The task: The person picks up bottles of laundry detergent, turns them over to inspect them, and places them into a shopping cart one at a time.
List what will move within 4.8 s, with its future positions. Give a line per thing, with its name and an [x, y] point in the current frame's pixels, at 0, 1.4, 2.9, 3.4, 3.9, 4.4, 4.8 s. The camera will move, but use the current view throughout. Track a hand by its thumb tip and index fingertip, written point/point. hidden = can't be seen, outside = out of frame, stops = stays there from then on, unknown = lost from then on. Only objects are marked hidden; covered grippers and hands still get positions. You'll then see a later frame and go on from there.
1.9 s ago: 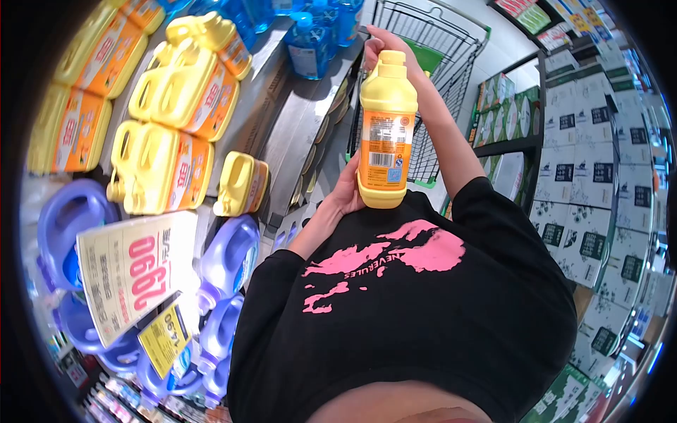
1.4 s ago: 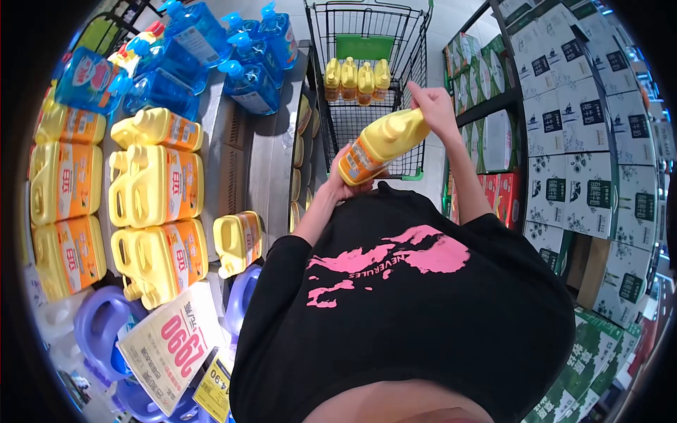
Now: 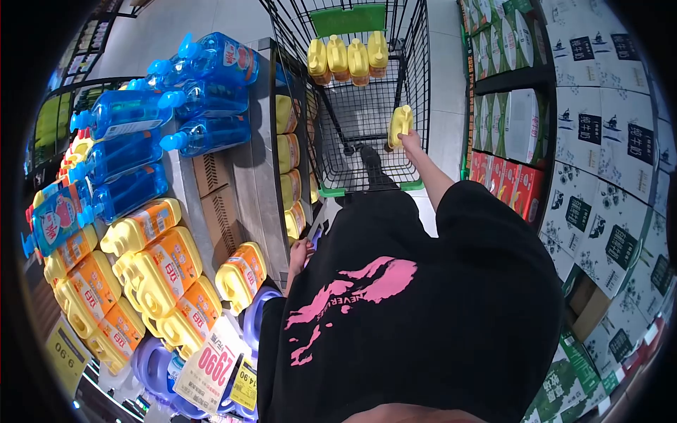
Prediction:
yellow detergent jug with orange label: [400, 127] [395, 64] stops
yellow detergent jug with orange label: [241, 275] [241, 275] [241, 275] [243, 278] [266, 269] [271, 268] [276, 273]
left hand: [307, 237]/[309, 242] [322, 245]/[324, 246] [319, 292]/[326, 291] [314, 286]/[321, 284] [294, 281]/[299, 276] [257, 296]/[267, 278] [265, 307]/[274, 292]
right hand: [396, 136]/[400, 129] [383, 154]/[387, 156] [231, 312]/[216, 310] [222, 307]/[225, 300] [235, 303]/[244, 296] [208, 349]/[229, 331] [187, 329]/[220, 321]

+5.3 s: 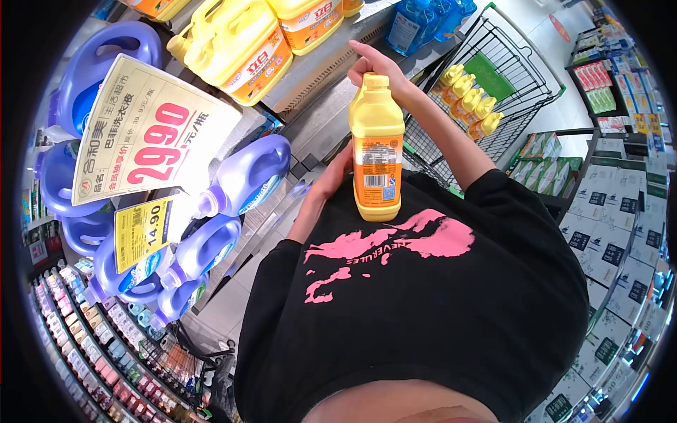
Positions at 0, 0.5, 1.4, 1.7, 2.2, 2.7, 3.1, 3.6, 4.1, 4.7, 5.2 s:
yellow detergent jug with orange label: [378, 148] [376, 153] [384, 158] [395, 153] [424, 132] [460, 126] [447, 143] [435, 138] [427, 119] [440, 91] [440, 91]
left hand: [352, 144]/[366, 140] [352, 142]/[368, 147] [365, 149]/[379, 150] [379, 144]/[389, 150] [403, 125]/[409, 132] [366, 137]/[368, 145] [347, 155]/[346, 166] [351, 163]/[350, 175] [345, 167]/[345, 179] [339, 170]/[340, 182] [323, 177]/[326, 185]
right hand: [352, 45]/[359, 81] [349, 59]/[353, 86] [365, 68]/[361, 90] [394, 63]/[394, 89] [470, 75]/[458, 90] [472, 117]/[471, 125] [448, 144]/[448, 152] [430, 143]/[431, 143] [419, 121]/[420, 122] [417, 113]/[419, 115] [412, 136]/[412, 140]

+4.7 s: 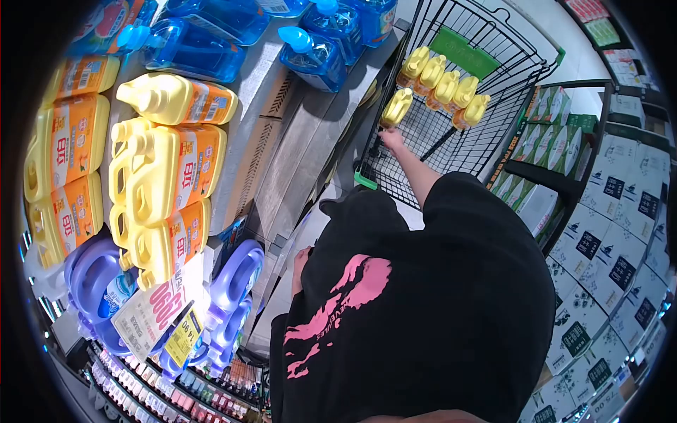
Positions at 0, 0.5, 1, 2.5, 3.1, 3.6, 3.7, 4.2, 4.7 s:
yellow detergent jug with orange label: [169, 241] [169, 241] [169, 241] [166, 261] [176, 272] [229, 288] [233, 291] [246, 278] [310, 243]
left hand: [306, 243]/[312, 249] [300, 242]/[305, 245] [290, 241]/[298, 242] [290, 242]/[297, 240] [252, 251]/[270, 242] [227, 275]/[253, 260] [229, 276]/[256, 263] [255, 254]/[283, 243] [278, 239]/[325, 247]
right hand: [381, 133]/[385, 132] [375, 172]/[376, 178] [351, 163]/[349, 163] [140, 286]/[127, 271] [164, 302]/[157, 278] [203, 345]/[199, 329] [206, 349]/[204, 332] [207, 328]/[214, 319] [320, 243]/[343, 237]

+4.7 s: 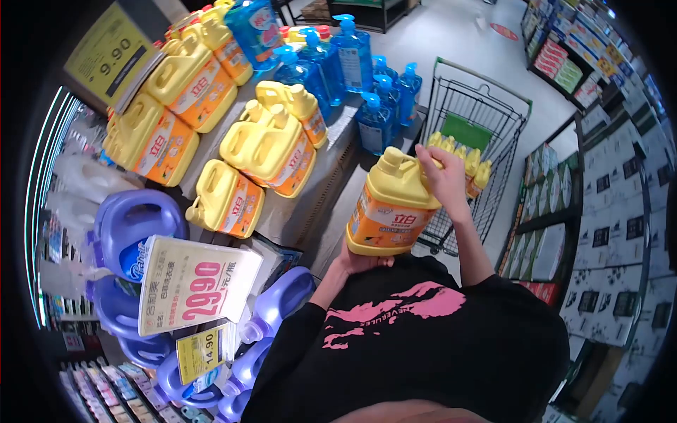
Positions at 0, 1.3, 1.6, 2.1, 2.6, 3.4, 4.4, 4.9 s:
yellow detergent jug with orange label: [394, 204] [458, 200] [452, 205] [440, 204] [437, 189] [439, 177] stops
left hand: [359, 220]/[396, 231] [426, 197]/[436, 212] [403, 205]/[409, 216] [371, 252]/[373, 259] [360, 269]/[364, 276] [363, 266]/[366, 271] [339, 253]/[348, 256] [329, 252]/[339, 253]
right hand: [420, 150]/[426, 165] [465, 194]/[463, 206] [445, 211]/[447, 214] [436, 208]/[436, 209] [433, 192]/[435, 193] [422, 235]/[421, 239] [361, 209]/[357, 211] [278, 165]/[269, 154]

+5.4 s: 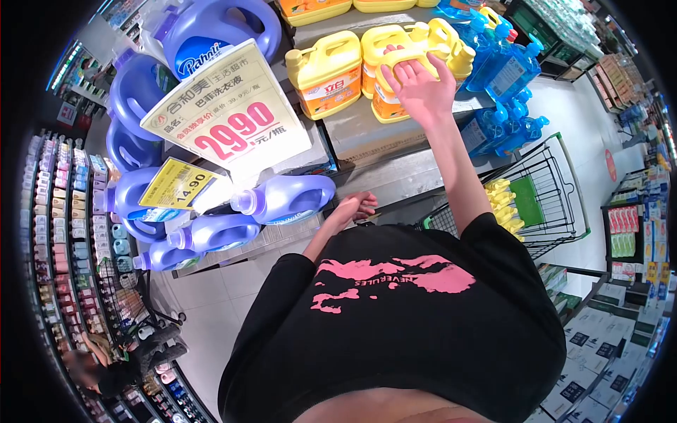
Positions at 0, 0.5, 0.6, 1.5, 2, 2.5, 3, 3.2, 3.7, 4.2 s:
yellow detergent jug with orange label: [403, 87] [408, 96] [408, 105] [389, 170] [397, 174] [406, 195] [470, 231] [483, 242] [465, 257] [462, 252]
left hand: [367, 192]/[374, 200] [371, 193]/[377, 201] [372, 193]/[379, 201] [347, 176]/[371, 168] [353, 181]/[376, 176] [375, 185]/[393, 189] [404, 199]/[414, 210] [409, 200]/[418, 212] [406, 199]/[410, 208] [407, 200]/[410, 208]
right hand: [433, 56]/[403, 48] [438, 77]/[412, 72] [439, 85]/[411, 81] [411, 144]/[421, 159] [429, 134]/[433, 153] [435, 167]/[439, 178] [483, 223]/[483, 233] [492, 239]/[488, 249] [459, 258]/[459, 263] [452, 257]/[454, 258]

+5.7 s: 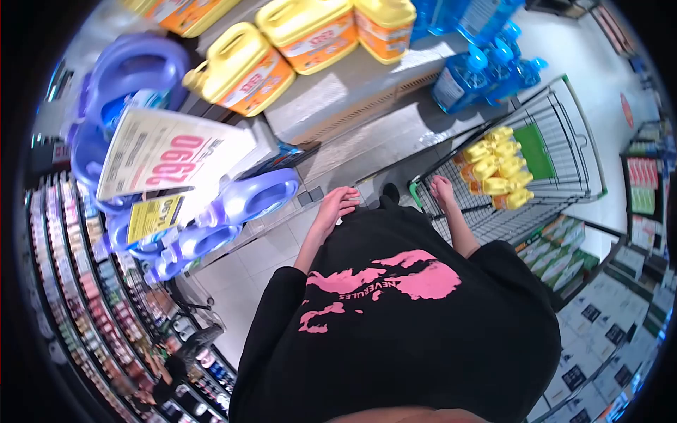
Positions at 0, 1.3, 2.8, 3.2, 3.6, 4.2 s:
yellow detergent jug with orange label: [384, 26] [381, 12] [370, 151] [342, 157] [345, 152] [338, 146]
left hand: [345, 188]/[354, 191] [305, 192]/[320, 194] [319, 183]/[328, 184] [343, 207]/[319, 170] [343, 193]/[321, 160] [312, 183]/[305, 150]
right hand: [432, 178]/[432, 176] outside [351, 133]/[357, 113] [330, 133]/[338, 120] [337, 129]/[342, 120] [339, 174]/[353, 130]

